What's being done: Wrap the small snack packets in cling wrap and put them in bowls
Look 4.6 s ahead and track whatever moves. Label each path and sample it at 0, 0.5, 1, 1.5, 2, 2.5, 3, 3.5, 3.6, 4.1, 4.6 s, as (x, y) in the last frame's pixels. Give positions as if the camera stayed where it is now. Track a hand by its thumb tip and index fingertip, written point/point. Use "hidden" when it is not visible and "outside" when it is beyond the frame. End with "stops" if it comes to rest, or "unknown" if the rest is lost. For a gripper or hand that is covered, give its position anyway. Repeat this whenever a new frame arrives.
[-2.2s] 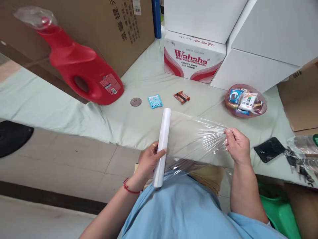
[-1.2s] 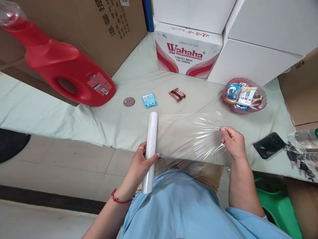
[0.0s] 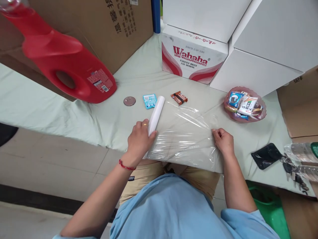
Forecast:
orange and brown snack packet: (179, 98) (179, 98) (179, 98) (179, 98) (179, 98) (186, 94) (192, 129) stops
light blue snack packet: (150, 101) (150, 101) (150, 101) (150, 101) (150, 101) (150, 101) (150, 101) (150, 101) (150, 101) (146, 101) (191, 118)
left hand: (154, 131)/(148, 121) (152, 129)/(149, 122) (180, 146)/(181, 136) (184, 147)/(183, 133) (187, 150)/(183, 134) (187, 150)/(183, 134) (187, 149)/(183, 134) (184, 146)/(183, 133) stops

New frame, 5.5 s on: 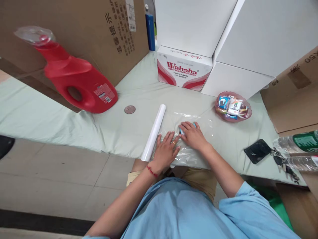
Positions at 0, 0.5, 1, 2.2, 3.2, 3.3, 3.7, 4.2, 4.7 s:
white cling wrap roll: (155, 132) (156, 131) (153, 132) (113, 133) (103, 130) stops
clear cling wrap sheet: (186, 146) (186, 146) (181, 139) (180, 143) (178, 141) (182, 143) (183, 141) stops
left hand: (179, 146)/(179, 136) (161, 124)/(155, 123) (161, 121)/(156, 119) (122, 116)/(115, 119) (166, 133)/(167, 128) (176, 137)/(178, 131) (166, 140)/(168, 132) (162, 122)/(166, 123) (166, 131)/(160, 128)
right hand: (181, 134)/(179, 126) (180, 135)/(178, 128) (181, 135)/(178, 127) (182, 136)/(180, 128) (182, 134)/(181, 125) (184, 134)/(182, 126) (187, 137)/(186, 128) stops

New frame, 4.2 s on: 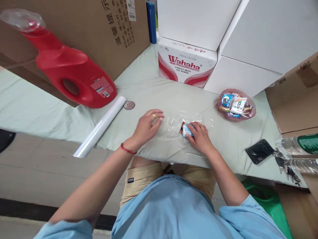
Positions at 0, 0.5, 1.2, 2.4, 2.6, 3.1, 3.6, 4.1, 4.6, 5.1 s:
left hand: (162, 120)/(165, 120) (165, 128)/(160, 125) (164, 131)/(164, 137) (164, 141)/(175, 138) (167, 127)/(165, 132) (174, 138)/(177, 127) (174, 141)/(176, 127) (174, 141)/(175, 126) stops
right hand: (186, 134)/(186, 125) (186, 134)/(186, 126) (186, 134)/(186, 126) (184, 135)/(185, 126) (184, 135)/(185, 126) (185, 136)/(186, 124) (189, 139)/(190, 124) (188, 137)/(185, 125) (198, 158)/(195, 139) (207, 162)/(206, 155)

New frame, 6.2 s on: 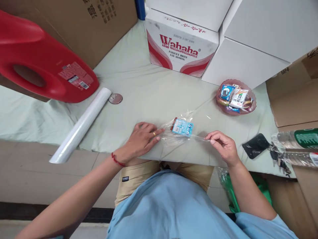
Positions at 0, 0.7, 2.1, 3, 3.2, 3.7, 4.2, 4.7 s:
clear cling wrap sheet: (183, 130) (182, 127) (184, 129) (183, 123) (182, 121) stops
left hand: (159, 138)/(165, 131) (155, 126)/(163, 120) (162, 125)/(167, 119) (160, 130)/(170, 127) (162, 129)/(167, 128) (164, 115)/(157, 123) (161, 112)/(160, 116) (158, 115)/(159, 118)
right hand: (211, 140)/(210, 145) (206, 120)/(209, 124) (176, 121)/(180, 121) (166, 98)/(166, 99) (165, 99)/(160, 96) (190, 130)/(185, 117) (195, 122)/(195, 124) (194, 122)/(194, 122)

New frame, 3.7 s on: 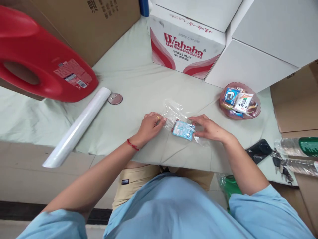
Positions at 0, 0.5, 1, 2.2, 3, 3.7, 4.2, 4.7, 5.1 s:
clear cling wrap sheet: (184, 125) (184, 124) (183, 124) (189, 122) stops
orange and brown snack packet: (175, 125) (178, 128) (180, 131) hidden hidden hidden hidden hidden hidden
light blue snack packet: (183, 130) (183, 128) (182, 126) (187, 126) (186, 126) (186, 127) (186, 126) (185, 126) (187, 124)
left hand: (165, 118)/(158, 126) (163, 114)/(161, 119) (159, 117)/(160, 120) (171, 126)/(168, 124) (173, 118)/(174, 120) (165, 120)/(159, 115) (165, 119)/(165, 120) (160, 119)/(161, 122) (186, 132)/(191, 127)
right hand: (192, 135)/(187, 120) (198, 126)/(197, 128) (196, 125)/(196, 125) (189, 131)/(183, 132) (188, 131)/(183, 130) (188, 130)/(183, 129) (188, 130)/(183, 129) (188, 130)/(182, 128) (192, 130)/(183, 128)

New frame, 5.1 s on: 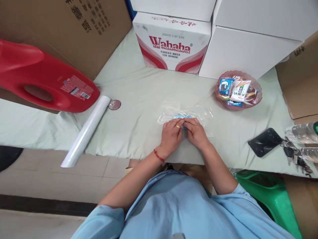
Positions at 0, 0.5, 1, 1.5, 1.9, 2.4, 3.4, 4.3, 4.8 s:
left hand: (180, 128)/(186, 123) (182, 127)/(187, 123) (182, 127)/(187, 123) (183, 127)/(185, 126) (184, 127)/(186, 128) (184, 128)/(188, 128) (192, 127)/(193, 121) (175, 125)/(181, 123) (181, 118)/(173, 115)
right hand: (187, 126)/(177, 125) (198, 120)/(194, 116) (200, 116)/(202, 119) (192, 118)/(195, 120) (190, 117)/(192, 119) (192, 114)/(195, 117) (190, 110)/(192, 108) (188, 127)/(179, 122) (189, 128)/(179, 126)

